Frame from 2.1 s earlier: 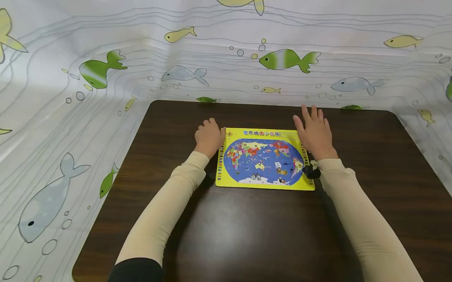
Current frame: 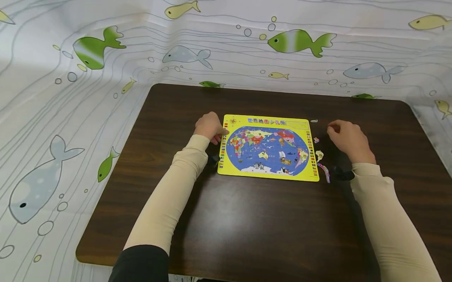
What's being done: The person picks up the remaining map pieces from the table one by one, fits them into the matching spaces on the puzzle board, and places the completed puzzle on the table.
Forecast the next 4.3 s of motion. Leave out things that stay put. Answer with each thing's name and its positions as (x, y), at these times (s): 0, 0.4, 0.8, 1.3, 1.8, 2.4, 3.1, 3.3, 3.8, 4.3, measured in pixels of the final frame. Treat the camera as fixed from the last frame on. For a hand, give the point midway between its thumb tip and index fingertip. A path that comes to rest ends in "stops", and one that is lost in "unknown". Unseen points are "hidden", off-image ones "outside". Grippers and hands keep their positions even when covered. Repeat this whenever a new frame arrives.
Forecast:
right hand: (327, 126) (328, 129) (325, 140) (327, 152) (324, 155) (322, 154) stops

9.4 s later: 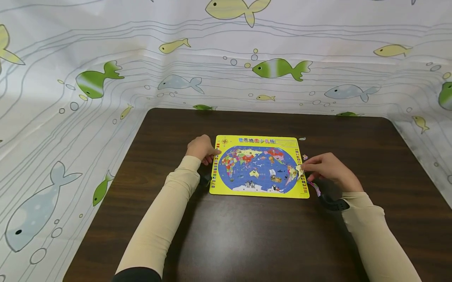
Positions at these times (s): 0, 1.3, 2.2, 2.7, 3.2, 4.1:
right hand: (300, 168) (294, 171) (294, 171) (295, 172) (295, 172) (316, 180)

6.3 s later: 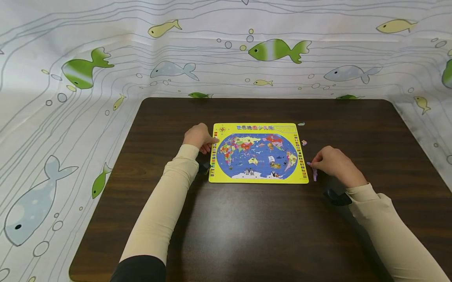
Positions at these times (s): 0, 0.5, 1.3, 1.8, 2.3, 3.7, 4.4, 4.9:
long curved purple map puzzle piece: (314, 171) (313, 170) (314, 170) (313, 171) (315, 170) (291, 158) (289, 161) (290, 162)
right hand: (309, 169) (308, 168) (309, 168) (308, 168) (310, 168) (290, 154) (288, 159) (289, 160)

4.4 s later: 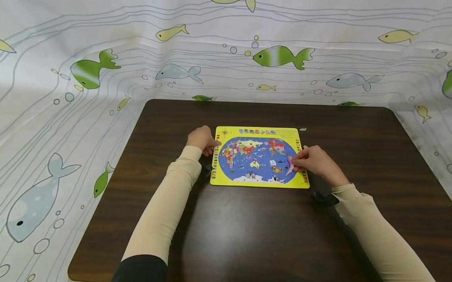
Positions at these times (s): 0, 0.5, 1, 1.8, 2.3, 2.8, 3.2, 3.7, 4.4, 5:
right hand: (290, 162) (291, 164) (290, 166) (293, 159) (304, 150) (311, 147) (307, 148) (305, 148) (305, 151) (306, 153)

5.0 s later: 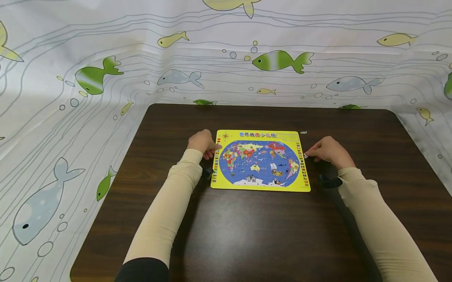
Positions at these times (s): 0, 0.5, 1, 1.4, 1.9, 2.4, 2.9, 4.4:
small pink map puzzle piece: (306, 155) (307, 152) (292, 156) (289, 157) (289, 156) (286, 156) (285, 156) (282, 155)
right hand: (306, 156) (306, 151) (291, 154) (289, 156) (288, 159) (287, 160) (285, 161) (309, 131)

